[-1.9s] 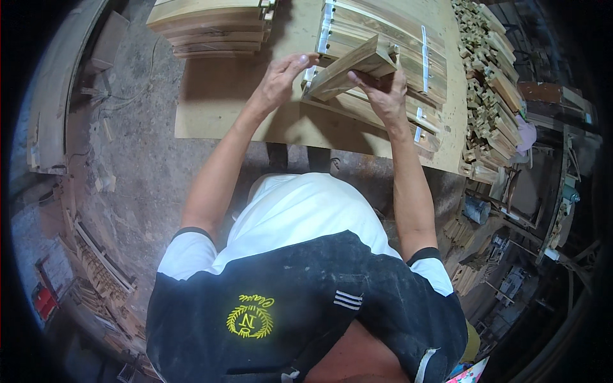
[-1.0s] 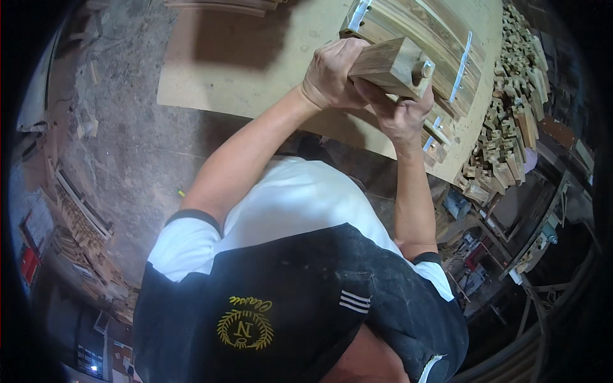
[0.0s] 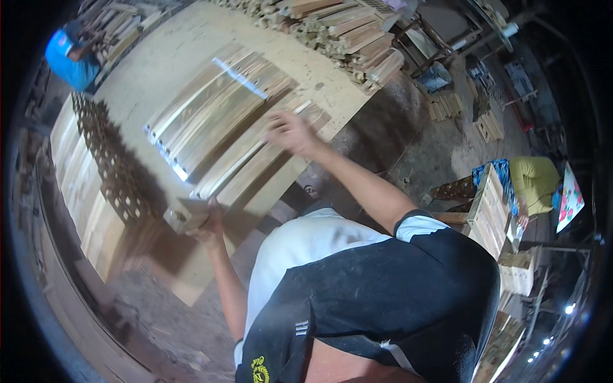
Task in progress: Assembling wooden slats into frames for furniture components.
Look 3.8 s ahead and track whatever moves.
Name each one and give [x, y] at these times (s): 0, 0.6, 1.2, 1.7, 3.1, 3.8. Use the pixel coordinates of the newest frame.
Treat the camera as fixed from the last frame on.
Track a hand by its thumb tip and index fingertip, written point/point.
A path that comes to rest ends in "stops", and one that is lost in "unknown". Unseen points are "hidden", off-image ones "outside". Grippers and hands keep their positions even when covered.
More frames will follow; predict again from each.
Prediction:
short grooved wooden slat: hidden [391, 67] [408, 65] [348, 83] [301, 111] [301, 111]
long mortised wooden rail: [249, 155] [249, 155] [249, 155] [249, 155] [249, 155] [235, 153]
left hand: [211, 201]/[189, 201] [274, 185]/[210, 189] [325, 144]/[297, 127] [318, 101]/[284, 83] [262, 205]/[241, 204] [166, 215]/[185, 203]
right hand: [271, 135]/[272, 117] [383, 71]/[386, 73] [403, 73]/[402, 70] [352, 100]/[345, 87] [388, 77]/[387, 76] [302, 78]/[299, 86]

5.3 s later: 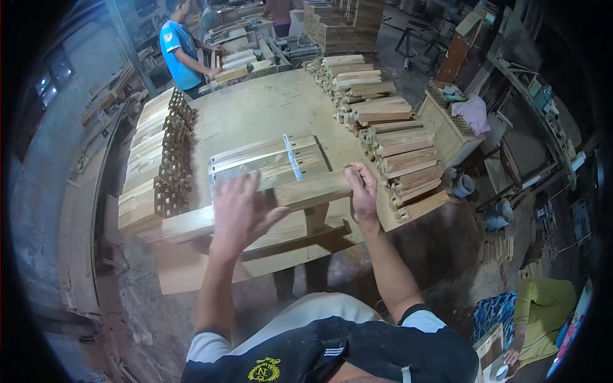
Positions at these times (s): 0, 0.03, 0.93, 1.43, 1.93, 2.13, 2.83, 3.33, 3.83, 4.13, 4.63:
wide short wooden slat with tenons: [198, 244] [198, 244] [198, 244] [223, 248] [210, 236] hidden hidden hidden hidden hidden hidden
short grooved wooden slat: [316, 216] [316, 216] [317, 213] [320, 212] [322, 209] [310, 141] hidden hidden hidden hidden hidden
long mortised wooden rail: [273, 237] [273, 237] [273, 237] [273, 233] [271, 224] [264, 162] hidden hidden hidden hidden hidden
long mortised wooden rail: [278, 199] [280, 199] [276, 200] [264, 205] [259, 203] [251, 142] [250, 116] hidden hidden hidden hidden
long mortised wooden rail: [268, 178] [268, 178] [268, 178] [268, 178] [268, 178] [268, 178] [268, 178] [274, 198] [285, 240] [277, 222] [277, 222]
long mortised wooden rail: [266, 168] [266, 168] [266, 168] [266, 168] [266, 168] [266, 168] [266, 168] [269, 183] [280, 220] [276, 199] [272, 209]
left hand: [263, 205]/[235, 180] [277, 209]/[248, 187] [294, 206]/[255, 191] [284, 187]/[256, 191] [268, 206]/[227, 208] [256, 143]/[221, 149] [256, 126]/[244, 115] [212, 204]/[220, 205] [200, 239]/[201, 237] [201, 203]/[205, 203] [220, 199]/[211, 188]
right hand: [350, 177]/[349, 168] [347, 181]/[349, 169] [301, 218]/[314, 196] [304, 219]/[316, 198] [309, 205]/[318, 188] [301, 148]/[314, 127] [350, 189]/[354, 186] [330, 167]/[335, 172] [339, 199]/[350, 195] [320, 169]/[336, 164] [423, 207]/[432, 218]

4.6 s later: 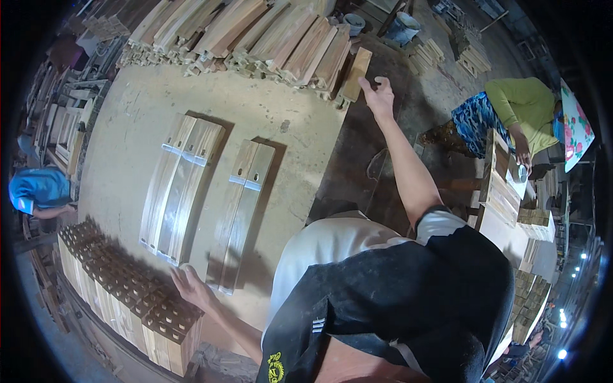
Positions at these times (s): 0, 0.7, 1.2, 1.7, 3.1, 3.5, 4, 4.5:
short grooved wooden slat: [355, 75] [392, 88] [367, 110] [276, 150] [244, 180] stops
wide short wooden slat with tenons: hidden hidden hidden hidden [177, 359] [177, 361] [191, 370] [185, 298]
left hand: [187, 267]/[171, 267] [301, 198]/[277, 187] [333, 122]/[321, 116] [261, 127]/[250, 135] [175, 306]/[183, 339] [179, 348]/[185, 355] outside/[199, 368] [154, 333]/[152, 312]
right hand: [353, 81]/[367, 82] [392, 111]/[385, 89] [364, 98]/[353, 135] [294, 139]/[280, 146] [316, 154]/[309, 146] [266, 213]/[255, 205] [230, 289]/[210, 287] [211, 293]/[189, 286]

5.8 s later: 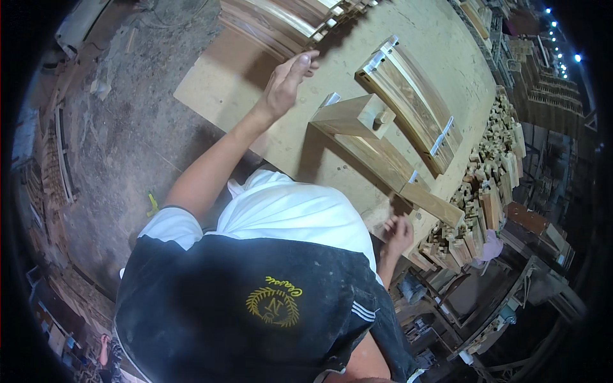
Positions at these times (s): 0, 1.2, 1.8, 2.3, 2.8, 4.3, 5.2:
long mortised wooden rail: [369, 158] [369, 158] [369, 158] [369, 158] [369, 158] [369, 158] [387, 154]
long mortised wooden rail: [388, 153] [430, 161] [415, 165] [448, 172] [436, 166] [451, 176] [388, 222]
short grooved wooden slat: [431, 204] [431, 204] [431, 204] [431, 204] [434, 201] [438, 199] [432, 224]
wide short wooden slat with tenons: [352, 117] [352, 117] [352, 117] [352, 117] [352, 117] [352, 117] [341, 110]
left hand: [307, 62]/[319, 60] [331, 101]/[366, 85] [367, 110]/[373, 83] [458, 209]/[493, 174] [444, 200]/[449, 172] [460, 218]/[466, 167] [403, 249]/[398, 218]
right hand: [400, 216]/[400, 212] [489, 237]/[488, 228] [475, 234]/[479, 226] [466, 227]/[471, 215] [420, 200]/[438, 190] [427, 196]/[441, 184] [406, 225]/[422, 220]

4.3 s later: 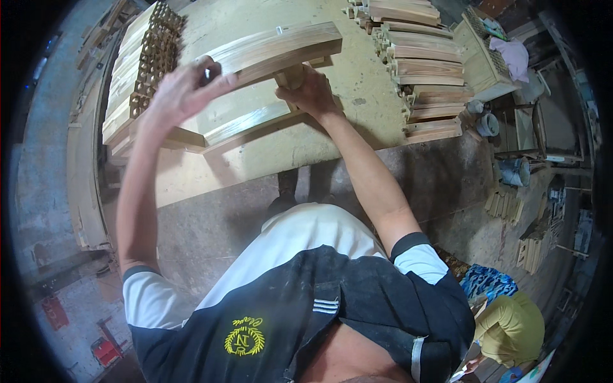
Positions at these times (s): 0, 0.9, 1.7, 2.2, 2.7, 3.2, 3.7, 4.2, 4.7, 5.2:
long mortised wooden rail: [254, 124] [256, 105] hidden hidden hidden hidden hidden hidden hidden hidden
long mortised wooden rail: [244, 65] [236, 143] [230, 16] outside hidden hidden hidden hidden hidden hidden
short grooved wooden slat: [290, 79] [287, 102] hidden hidden hidden hidden hidden hidden hidden hidden
wide short wooden slat with tenons: [182, 140] [175, 136] [194, 28] hidden hidden hidden hidden hidden hidden hidden
long mortised wooden rail: [250, 67] [250, 67] [250, 67] [259, 81] [253, 112] [266, 107] [256, 112] stops
long mortised wooden rail: [248, 56] [248, 56] [248, 56] [257, 69] [253, 100] [265, 95] [251, 98] stops
short grooved wooden slat: hidden hidden hidden hidden hidden hidden [411, 26] outside [309, 89] [309, 108]
left hand: [234, 77]/[207, 62] [248, 149]/[218, 140] [227, 13]/[211, 5] [196, 90]/[203, 90] [169, 119]/[174, 113] [201, 100]/[197, 93] [391, 61]/[388, 39] [381, 7]/[378, 14] [276, 119]/[291, 118] [290, 136]/[296, 139]
right hand: [278, 91]/[292, 68] [296, 125]/[305, 105] [328, 67]/[344, 63] [325, 55]/[336, 66] [335, 78]/[346, 77] [318, 70]/[336, 72] [357, 125]/[368, 122] [399, 158]/[403, 154] [357, 113]/[356, 106] [320, 103]/[320, 107]

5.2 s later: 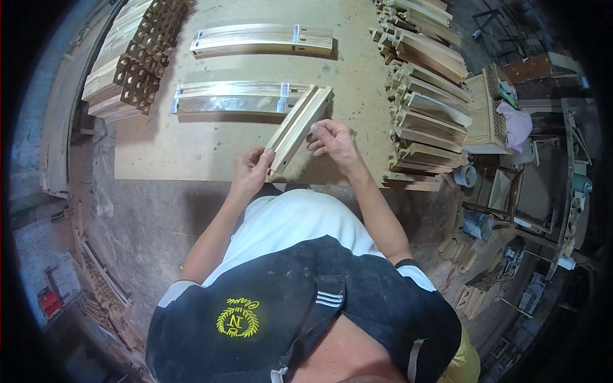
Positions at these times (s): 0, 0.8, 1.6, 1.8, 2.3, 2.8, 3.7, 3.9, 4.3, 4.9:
long mortised wooden rail: [244, 91] [244, 91] [244, 91] [244, 91] [244, 91] [244, 91] [244, 91] [244, 91] [244, 91] [238, 58]
short grooved wooden slat: [299, 132] [304, 69] [271, 92] stops
wide short wooden slat with tenons: hidden hidden [109, 105] [109, 105] [108, 107] [151, 76] [153, 87] [153, 91] [149, 95] [149, 95]
left hand: [271, 151]/[275, 155] [315, 54]/[305, 50] [174, 76]/[137, 84] [128, 90]/[111, 113] [119, 107]/[118, 111] [162, 110]/[147, 91] [152, 81]/[154, 68] [150, 85]/[152, 65] [170, 85]/[186, 96] [145, 64]/[172, 63]
right hand: [311, 129]/[310, 130] [304, 95]/[302, 84] [343, 142]/[349, 134] [311, 147]/[317, 140] [226, 122]/[230, 109] [157, 102]/[166, 73] [185, 108]/[171, 77] [182, 116]/[181, 84] [353, 118]/[356, 119] [368, 68]/[362, 76]

